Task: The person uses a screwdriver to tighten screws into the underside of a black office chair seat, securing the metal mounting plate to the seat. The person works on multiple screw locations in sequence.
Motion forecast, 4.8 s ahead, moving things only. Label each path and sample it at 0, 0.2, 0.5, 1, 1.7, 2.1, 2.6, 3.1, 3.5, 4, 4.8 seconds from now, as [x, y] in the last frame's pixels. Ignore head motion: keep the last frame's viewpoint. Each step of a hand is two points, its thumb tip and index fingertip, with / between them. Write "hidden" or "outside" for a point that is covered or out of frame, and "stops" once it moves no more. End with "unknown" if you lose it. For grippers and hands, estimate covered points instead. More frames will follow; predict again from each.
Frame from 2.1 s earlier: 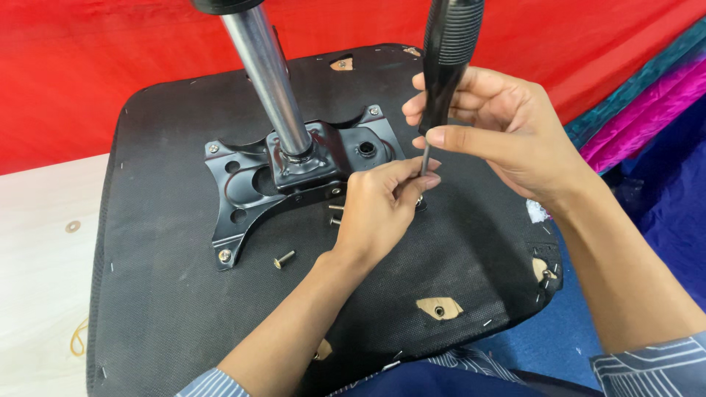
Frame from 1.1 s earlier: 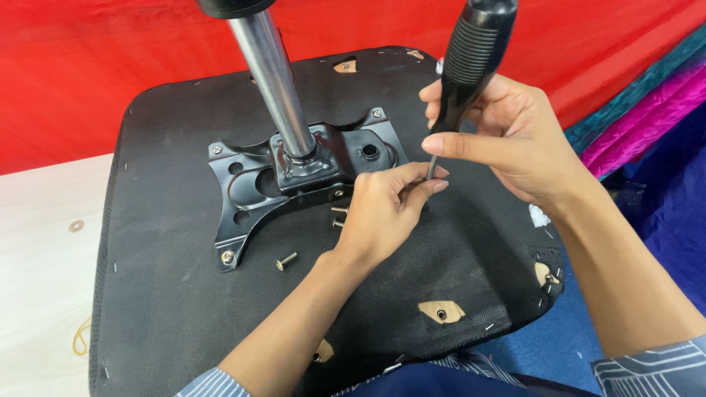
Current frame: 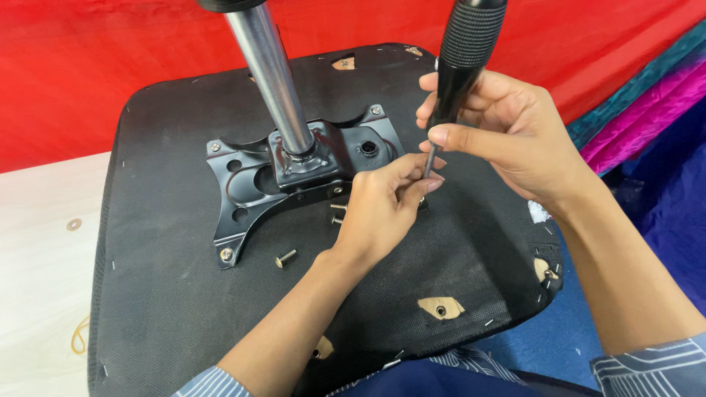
black-handled screwdriver: [456, 83] [465, 83] [462, 82] [457, 80] [459, 88] [464, 86] [468, 83] [461, 84] [464, 89] [470, 89] [473, 89]
left hand: [432, 180]/[437, 164] [427, 178]/[443, 163] [440, 183]/[439, 161] [432, 180]/[440, 161] [436, 185]/[430, 158] [431, 181]/[436, 159] [424, 197]/[434, 141] [428, 185]/[438, 162] [434, 182]/[434, 159] [433, 190]/[434, 162] [435, 179]/[435, 158]
right hand: [439, 135]/[425, 83] [443, 132]/[427, 72] [440, 131]/[428, 82] [444, 130]/[436, 76] [433, 140]/[435, 91] [449, 137]/[441, 84] [448, 135]/[439, 86] [447, 140]/[442, 91] stops

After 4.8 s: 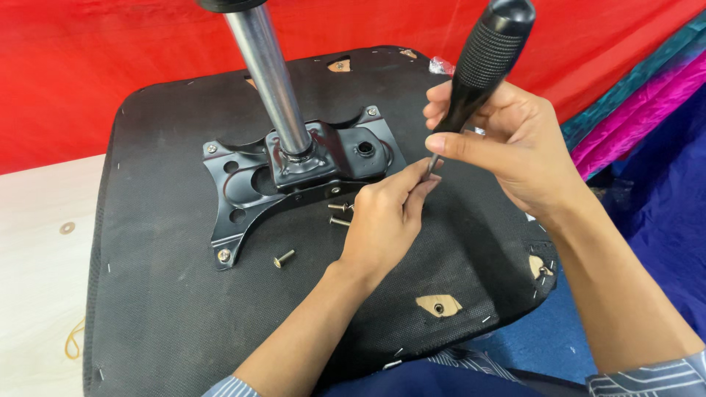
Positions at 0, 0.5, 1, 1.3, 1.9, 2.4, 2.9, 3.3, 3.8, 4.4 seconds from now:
black-handled screwdriver: [470, 92] [465, 86] [453, 87] [453, 91] [453, 98] [449, 93] [447, 96] [459, 95] [472, 98] [470, 97]

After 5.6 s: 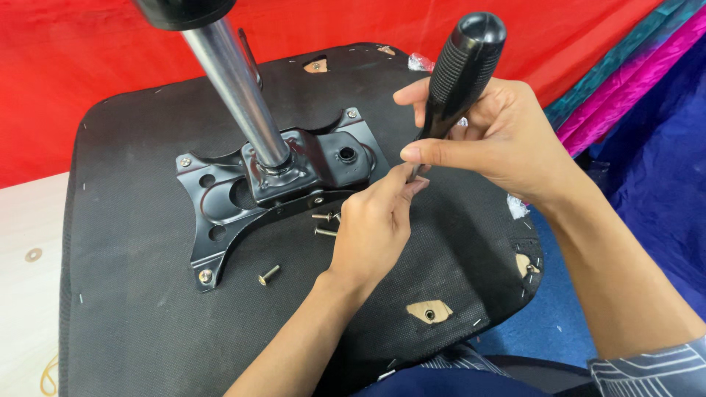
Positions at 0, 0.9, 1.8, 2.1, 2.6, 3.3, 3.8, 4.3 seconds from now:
black-handled screwdriver: [448, 104] [421, 102] [427, 100] [447, 109] [412, 91] [430, 99] [437, 109] [425, 109]
left hand: [415, 183]/[418, 166] [423, 182]/[413, 145] [432, 189]/[405, 170] [422, 184]/[417, 169] [405, 177]/[407, 156] [414, 181]/[420, 166] [413, 185]/[418, 175] [418, 181]/[416, 172]
right hand: [415, 159]/[404, 104] [418, 152]/[404, 98] [404, 162]/[405, 121] [400, 161]/[413, 138] [407, 145]/[394, 91] [423, 152]/[411, 104] [418, 162]/[409, 109] [408, 165]/[403, 113]

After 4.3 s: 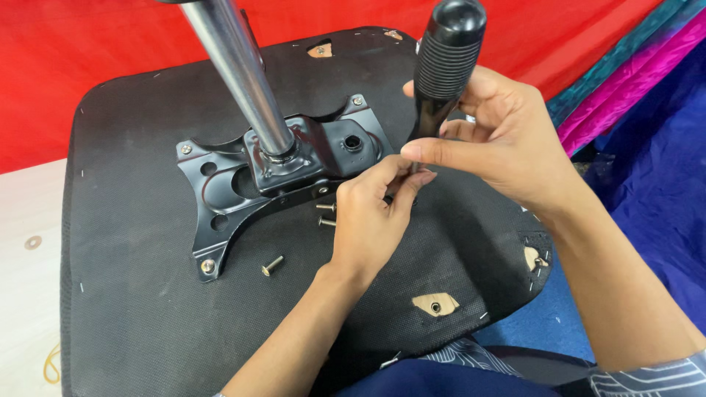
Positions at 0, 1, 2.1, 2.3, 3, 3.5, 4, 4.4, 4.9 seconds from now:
black-handled screwdriver: [437, 96] [421, 94] [488, 99] [488, 102] [450, 75] [430, 83] [445, 85] [453, 86] [461, 82]
left hand: [426, 172]/[424, 162] [409, 173]/[418, 166] [414, 191]/[416, 183] [418, 193]/[416, 185] [431, 173]/[424, 155] [425, 172]/[425, 160] [415, 176]/[429, 159] [420, 177]/[433, 158] [412, 183]/[429, 151]
right hand: [417, 154]/[414, 99] [430, 143]/[405, 72] [449, 156]/[418, 73] [455, 160]/[413, 79] [424, 141]/[413, 82] [415, 139]/[413, 81] [403, 140]/[405, 98] [441, 104]/[442, 104] [401, 73]/[433, 86]

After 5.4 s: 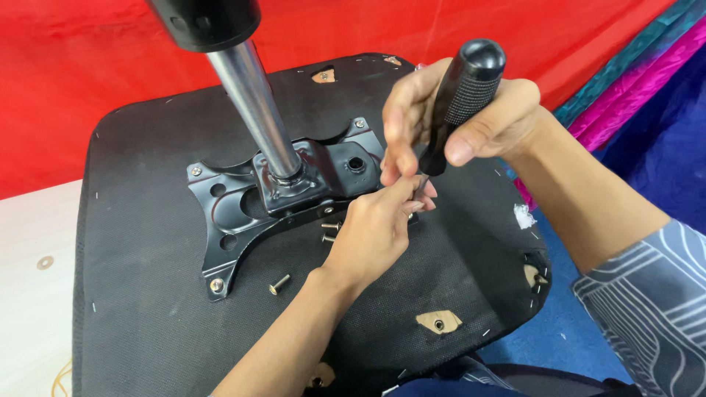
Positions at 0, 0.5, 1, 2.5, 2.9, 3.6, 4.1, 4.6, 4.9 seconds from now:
black-handled screwdriver: [457, 118] [446, 114] [460, 110] [463, 97] [463, 101] [452, 108] [457, 116] [454, 105] [438, 114]
left hand: [407, 201]/[427, 181] [416, 201]/[425, 186] [419, 203]/[430, 171] [422, 192]/[423, 165] [421, 198]/[426, 179] [416, 195]/[423, 171] [418, 196]/[423, 178] [421, 191]/[408, 150] [422, 177]/[428, 156]
right hand: [460, 168]/[412, 143] [436, 161]/[452, 147] [418, 117]/[454, 136] [409, 83]/[429, 110] [471, 147]/[460, 137] [403, 109]/[435, 123] [465, 156]/[443, 159] [406, 98]/[420, 114] [378, 130]/[399, 118]

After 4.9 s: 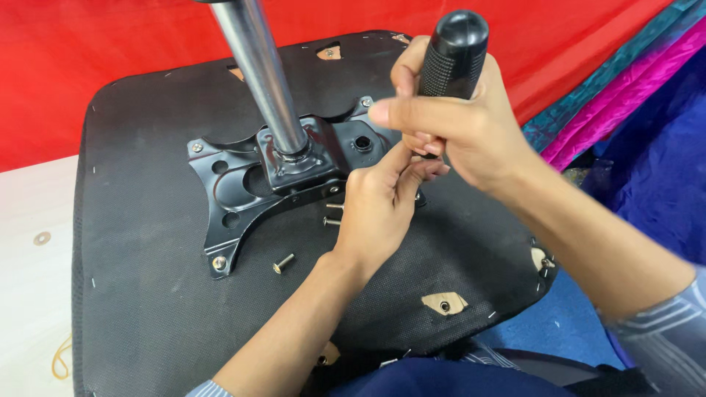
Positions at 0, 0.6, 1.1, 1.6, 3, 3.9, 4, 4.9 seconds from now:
black-handled screwdriver: [445, 96] [453, 84] [460, 83] [423, 93] [458, 116] [443, 87] [446, 80] [450, 72]
left hand: [425, 162]/[432, 141] [432, 164]/[445, 160] [420, 197]/[429, 174] [425, 189]/[422, 172] [422, 197]/[432, 188] [423, 191]/[425, 184] [420, 188]/[432, 183] [432, 186]/[431, 154]
right hand: [384, 110]/[405, 98] [441, 108]/[431, 84] [408, 59]/[448, 69] [370, 80]/[395, 68] [446, 175]/[428, 167] [391, 99]/[433, 134] [401, 105]/[422, 126] [393, 79]/[427, 68]

